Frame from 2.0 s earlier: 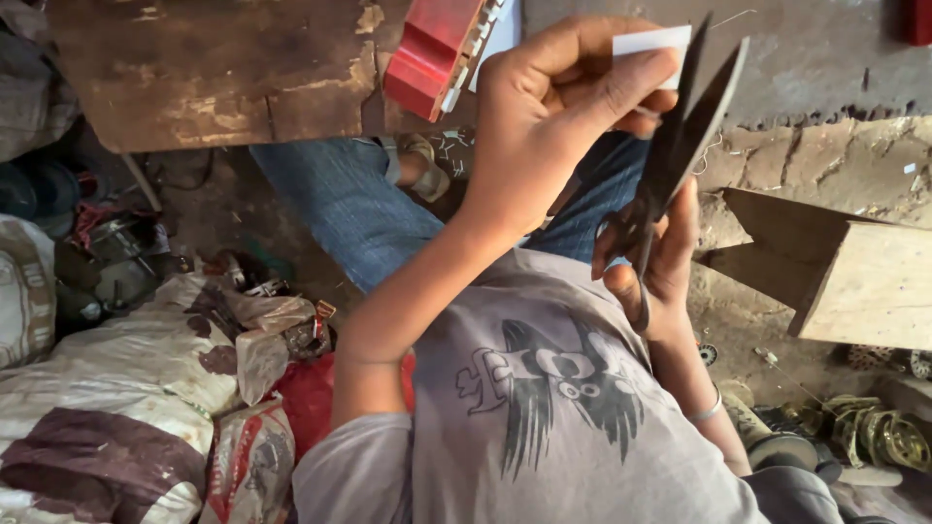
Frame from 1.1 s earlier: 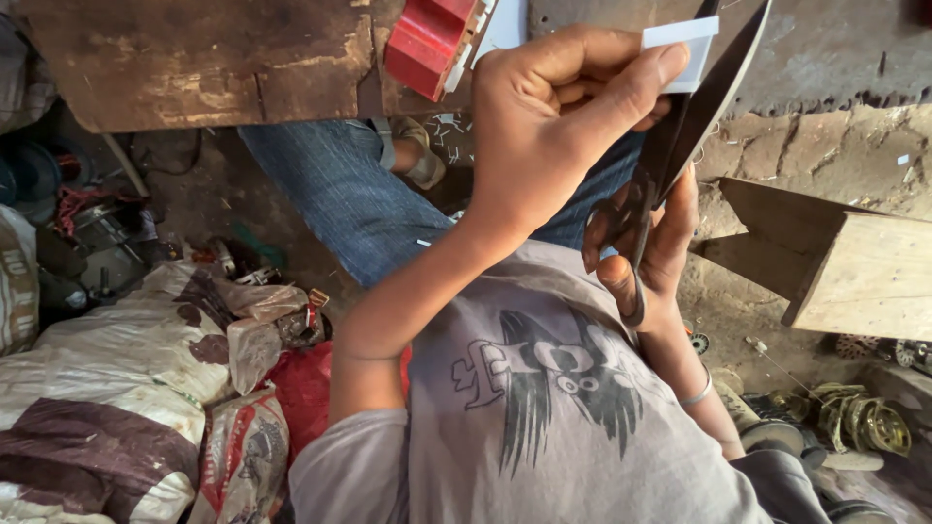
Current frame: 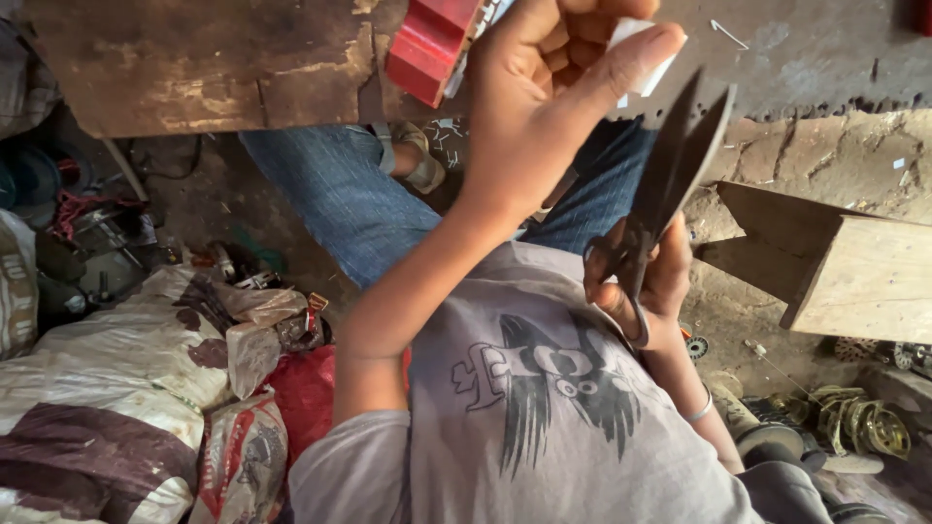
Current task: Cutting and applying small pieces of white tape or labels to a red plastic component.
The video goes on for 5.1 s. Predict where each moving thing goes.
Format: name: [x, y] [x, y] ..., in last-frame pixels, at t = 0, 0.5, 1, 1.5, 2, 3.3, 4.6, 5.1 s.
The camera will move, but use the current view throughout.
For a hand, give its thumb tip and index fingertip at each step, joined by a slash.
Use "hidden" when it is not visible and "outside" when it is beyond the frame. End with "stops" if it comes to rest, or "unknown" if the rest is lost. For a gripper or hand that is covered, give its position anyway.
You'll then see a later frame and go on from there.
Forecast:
large metal scissors: [642, 226] [642, 223] [645, 230] [663, 221] [659, 229] [797, 24] stops
small white paper piece: [641, 55] [664, 69] [681, 80] [656, 44] [673, 72] [658, 136] [488, 65] [482, 66]
left hand: [651, 57]/[634, 39] [648, 71]/[672, 40] [668, 83]/[690, 58] [663, 62]/[667, 35] [658, 77]/[688, 41] [644, 169]/[647, 167] [450, 137]/[388, 28] [455, 121]/[414, 47]
right hand: [602, 297]/[663, 194] [627, 311]/[656, 181] [628, 313]/[665, 189] [617, 296]/[656, 201] [657, 314]/[667, 188] [728, 169]/[739, 121] [513, 64]/[520, 56] [508, 69]/[511, 70]

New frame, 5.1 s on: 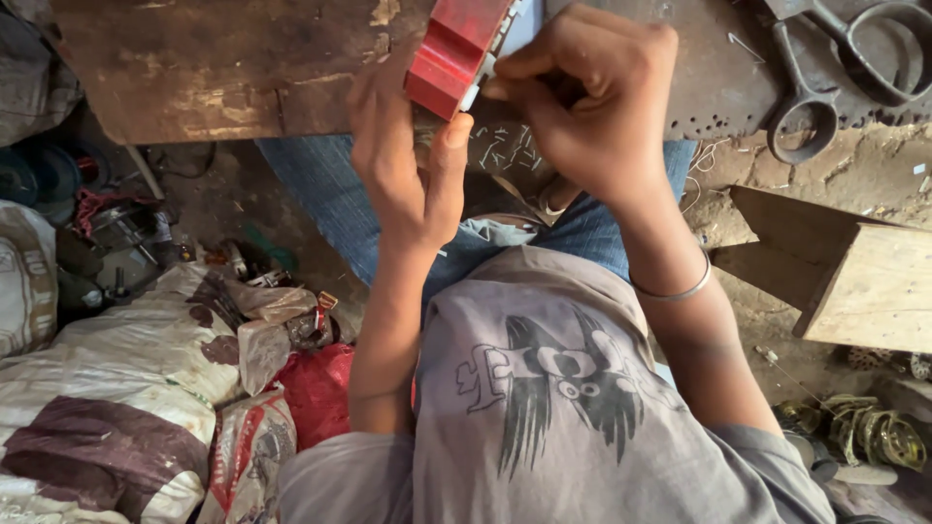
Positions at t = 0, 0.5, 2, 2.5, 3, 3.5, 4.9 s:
large metal scissors: [801, 20] [801, 20] [753, 167] [672, 226] [664, 228] [651, 234] [799, 15]
red slotted component with white inserts: [457, 49] [451, 46] [449, 30] stops
small white paper piece: hidden hidden hidden [719, 62] [719, 84] [691, 61] [660, 116]
left hand: [462, 120]/[422, 47] [498, 93]/[422, 31] unknown
right hand: [516, 68]/[518, 69] [515, 75]/[560, 71] [667, 237]/[677, 215] [655, 310]/[691, 194] [623, 297]/[677, 184] [640, 318]/[669, 197] [752, 144]/[748, 111]

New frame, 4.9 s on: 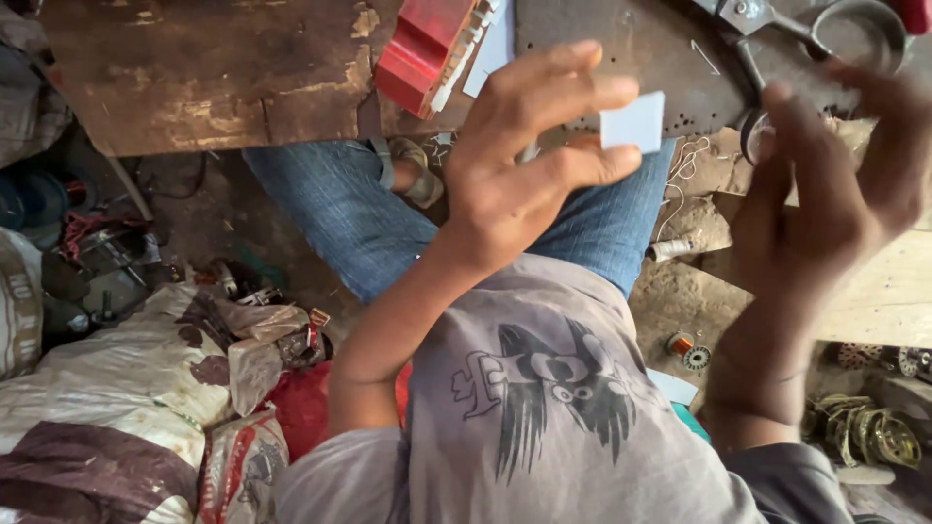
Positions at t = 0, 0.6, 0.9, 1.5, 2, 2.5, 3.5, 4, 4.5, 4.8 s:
small white paper piece: [632, 124] [598, 202] [623, 189] [534, 68] [504, 19] [493, 22] hidden hidden hidden hidden
left hand: [621, 151]/[625, 153] [609, 235]/[597, 212] [550, 224]/[511, 164] outside/[396, 24] outside/[436, 26] outside/[419, 32] [375, 66]/[412, 22] [463, 116]/[413, 57] [464, 131]/[408, 58] [460, 137]/[408, 60]
right hand: [724, 148]/[718, 117] [607, 223]/[615, 194] [619, 203]/[652, 187] [556, 83]/[572, 73] [538, 26]/[534, 33] [524, 28]/[522, 14] [506, 85]/[506, 77] [501, 77]/[501, 75] [492, 88]/[491, 70] [475, 90]/[478, 62]

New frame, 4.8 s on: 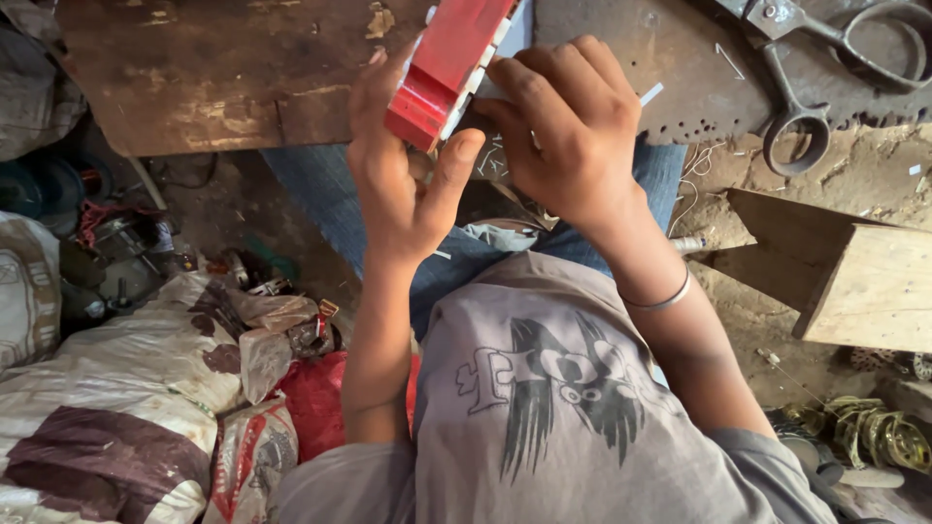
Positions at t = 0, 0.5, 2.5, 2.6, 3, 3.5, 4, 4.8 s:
large metal scissors: [782, 26] [782, 26] [741, 197] [742, 194] [706, 190] [663, 190] [654, 186] [646, 187]
small white paper piece: hidden hidden hidden hidden [723, 24] [690, 51] [685, 48] [666, 51]
right hand: [491, 91]/[496, 63] [494, 91]/[494, 86] [646, 239]/[667, 225] [652, 241]/[666, 230] [658, 270]/[743, 170] [627, 275]/[704, 172] [613, 265]/[698, 165] [596, 255]/[677, 165]

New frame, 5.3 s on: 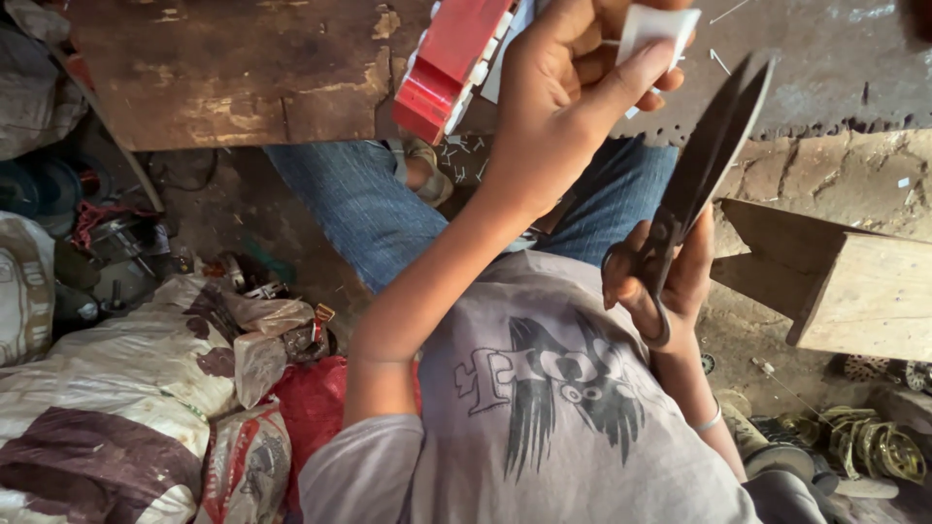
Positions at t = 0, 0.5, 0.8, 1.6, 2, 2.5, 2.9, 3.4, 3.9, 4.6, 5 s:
large metal scissors: [668, 221] [638, 233] [656, 232] [659, 234] [661, 243] [654, 240] [665, 244] [655, 232] [779, 30] stops
small white paper piece: [657, 35] [623, 43] [655, 53] [689, 82] [648, 78] [670, 83] [692, 99] [680, 92] [651, 112] [647, 197] [618, 169]
left hand: [656, 57]/[662, 26] [623, 63]/[633, 28] [640, 70]/[659, 29] [676, 85]/[695, 59] [667, 71]/[653, 55] [649, 63]/[675, 38] [677, 95]/[700, 67] [669, 86]/[691, 61] [634, 137]/[637, 140] [654, 241]/[651, 201] [642, 214]/[619, 179]
right hand: [624, 293]/[702, 190] [633, 315]/[638, 187] [644, 313]/[665, 186] [624, 306]/[665, 184] [640, 322]/[660, 207] [648, 321]/[660, 195] [656, 323]/[679, 205] [619, 295]/[662, 183] [787, 135]/[780, 110] [675, 206]/[679, 205] [621, 178]/[651, 147]

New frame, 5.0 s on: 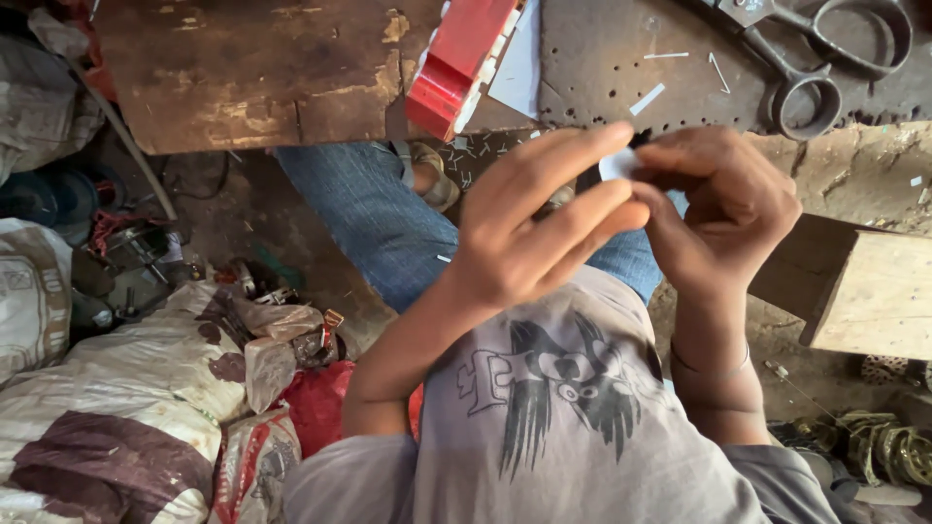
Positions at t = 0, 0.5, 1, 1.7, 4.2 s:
red slotted component with white inserts: [462, 61] [469, 59] [477, 60] [479, 61] [480, 49]
small white paper piece: [619, 166] [532, 66] [533, 39] hidden hidden
left hand: [642, 209]/[618, 174] outside/[418, 28] outside/[461, 24] [475, 5]/[482, 6] outside
right hand: [623, 176]/[653, 144] [553, 74]/[563, 62] [560, 39]/[561, 44] [554, 76]/[591, 61] unknown

